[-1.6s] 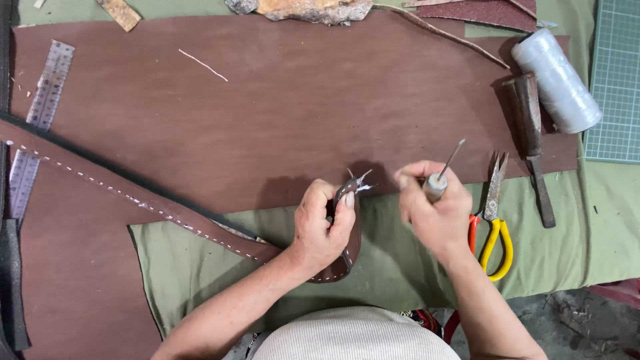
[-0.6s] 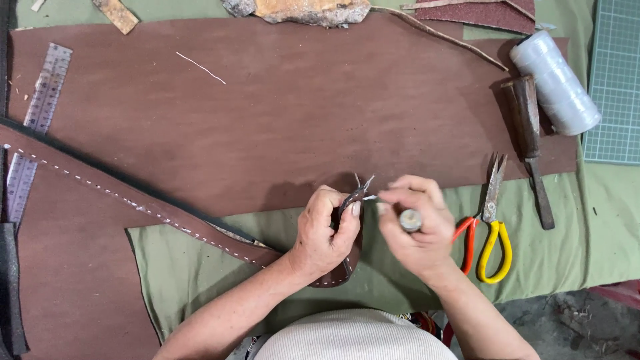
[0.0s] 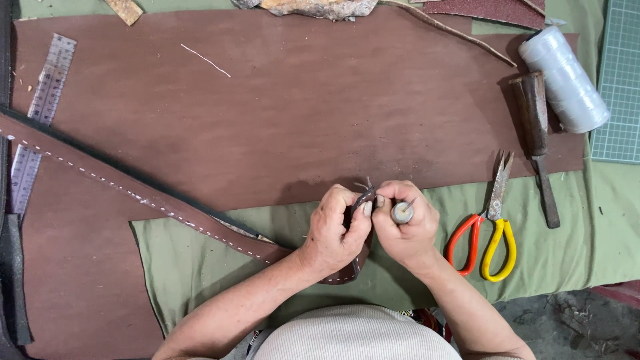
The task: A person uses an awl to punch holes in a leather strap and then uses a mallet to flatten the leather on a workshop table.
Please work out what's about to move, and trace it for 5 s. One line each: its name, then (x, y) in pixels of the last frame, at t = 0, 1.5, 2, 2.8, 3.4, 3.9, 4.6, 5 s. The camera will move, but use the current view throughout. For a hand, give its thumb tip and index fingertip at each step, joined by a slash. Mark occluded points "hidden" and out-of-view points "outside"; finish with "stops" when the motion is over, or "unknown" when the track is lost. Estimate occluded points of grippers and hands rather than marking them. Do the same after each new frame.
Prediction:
wooden-handled awl: (402, 212) (419, 205) (419, 206) (415, 214) (403, 215) (411, 175) (405, 190) (401, 194)
stitched brown leather strap: (182, 210) (190, 210) (189, 210) (185, 212) (182, 214) (181, 213) (193, 227) (197, 236)
left hand: (365, 205)/(358, 207) (367, 207)/(367, 199) (368, 207)/(371, 200) (364, 208)/(365, 201) (356, 186)/(351, 191) (353, 186)/(346, 191) (351, 182)/(348, 191) (364, 204)/(359, 202)
right hand: (384, 194)/(379, 195) (385, 210)/(384, 207) (386, 209)/(386, 203) (382, 212)/(381, 213) (382, 193)/(377, 187) (403, 164)/(401, 159) (378, 189)/(377, 185) (372, 190)/(373, 192)

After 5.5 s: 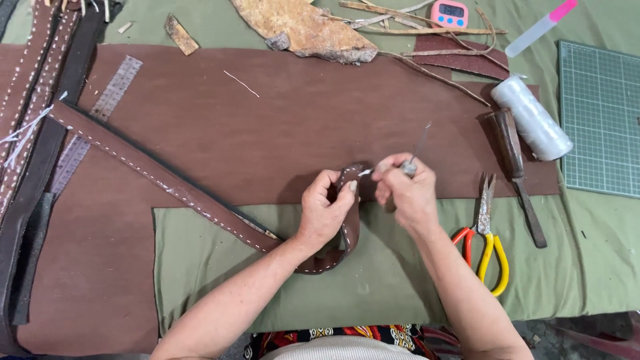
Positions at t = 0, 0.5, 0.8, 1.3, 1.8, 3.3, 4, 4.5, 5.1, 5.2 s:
wooden-handled awl: (408, 168) (403, 186) (397, 183) (382, 196) (387, 190) (439, 173) (418, 174) (403, 186) (383, 186) (385, 187)
stitched brown leather strap: (215, 210) (219, 205) (219, 200) stops
left hand: (350, 183)/(350, 184) (355, 179)/(350, 178) (360, 184)/(363, 177) (346, 175)/(344, 172) (358, 182)/(356, 177) (374, 201)/(373, 192) (368, 195)/(369, 186) (351, 182)/(350, 174) stops
right hand: (381, 170)/(381, 168) (377, 181)/(374, 177) (375, 181)/(373, 179) (366, 192)/(362, 187) (369, 178)/(369, 174) (409, 170)/(410, 166) (387, 170)/(389, 168) (403, 188)/(393, 172) (384, 191)/(372, 182) (386, 194)/(376, 182)

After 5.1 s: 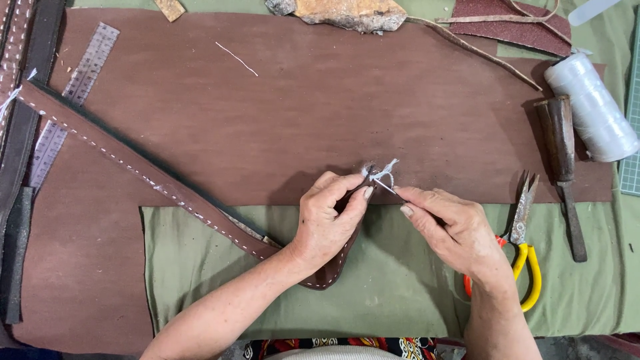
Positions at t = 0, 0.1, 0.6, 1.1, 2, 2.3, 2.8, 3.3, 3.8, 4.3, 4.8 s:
wooden-handled awl: (405, 200) (407, 201) (400, 194) (390, 198) (384, 209) (386, 200) (381, 208) (381, 218) (381, 204) (375, 216) (384, 230)
left hand: (366, 191)/(364, 179) (366, 191)/(367, 180) (366, 186)/(369, 170) (356, 187)/(370, 173) (353, 178)/(364, 166) (350, 180)/(360, 169) (351, 183)/(362, 173) (348, 178)/(350, 154) (345, 177)/(347, 148) (342, 178)/(344, 157) (364, 190)/(368, 176)
right hand: (406, 207)/(392, 195) (408, 210)/(396, 195) (404, 207)/(394, 187) (392, 211)/(385, 196) (388, 207)/(368, 199) (385, 209)/(380, 188) (381, 207)/(374, 196) (386, 214)/(364, 186) (374, 212)/(374, 192) (370, 217)/(360, 209) (407, 188)/(405, 164)

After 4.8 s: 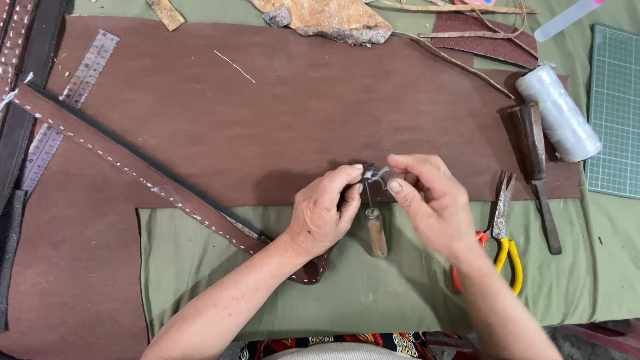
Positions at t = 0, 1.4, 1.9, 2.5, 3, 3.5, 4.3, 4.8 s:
wooden-handled awl: (374, 220) (382, 230) (396, 236) (402, 241) (394, 253) (403, 263) (405, 253) (401, 254)
left hand: (355, 184)/(359, 170) (366, 196)/(363, 189) (379, 206)/(382, 192) (377, 201)/(380, 203) (373, 197)/(373, 206) (372, 203)/(372, 211) (395, 224)/(383, 216) (376, 219)/(383, 209)
right hand: (395, 180)/(392, 158) (398, 224)/(408, 210) (399, 243)/(394, 226) (391, 249)/(403, 227) (396, 254)/(379, 257) (411, 266)/(388, 273) (408, 262)/(396, 247) (389, 266)/(401, 245)

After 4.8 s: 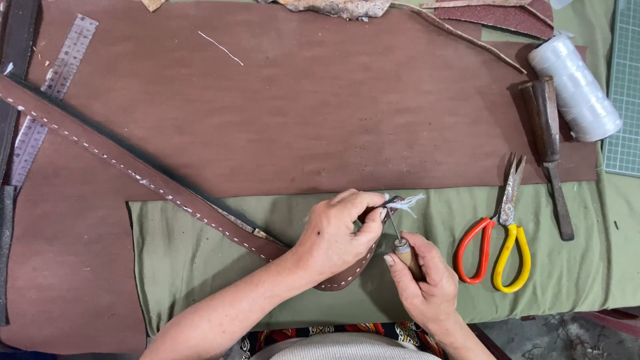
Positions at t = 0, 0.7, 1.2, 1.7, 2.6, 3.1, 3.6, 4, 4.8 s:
wooden-handled awl: (403, 249) (460, 211) (473, 162) stops
left hand: (376, 212)/(383, 201) (375, 196)/(375, 194) (384, 197)/(383, 193) (382, 207)/(383, 201) (387, 199)/(386, 197) (362, 169)/(360, 164) (381, 194)/(381, 198) (361, 166)/(355, 164) (334, 140)/(314, 117)
right hand: (391, 259)/(404, 237) (448, 223)/(459, 210) (402, 198)/(396, 186) (389, 204)/(386, 194) (388, 209)/(385, 203) (398, 207)/(392, 198) (393, 212)/(392, 203) (397, 206)/(397, 199) (399, 203)/(399, 196)

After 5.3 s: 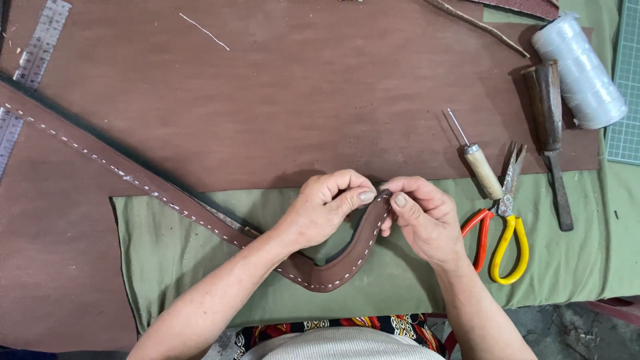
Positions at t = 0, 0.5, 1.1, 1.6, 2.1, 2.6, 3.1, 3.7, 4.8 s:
stitched brown leather strap: (185, 202) (213, 200) (256, 201) (193, 180) (163, 157) (145, 151) (157, 152) (158, 155) (131, 157)
left hand: (380, 196)/(384, 196) (353, 191)/(354, 185) (240, 233)/(212, 198) unknown
right hand: (396, 196)/(388, 189) (475, 161)/(468, 160) (556, 182)/(544, 180) (475, 161)/(466, 159) (444, 157)/(435, 159) (443, 158)/(435, 158) (440, 157)/(433, 158) (442, 158)/(434, 158) (260, 156)/(259, 157)

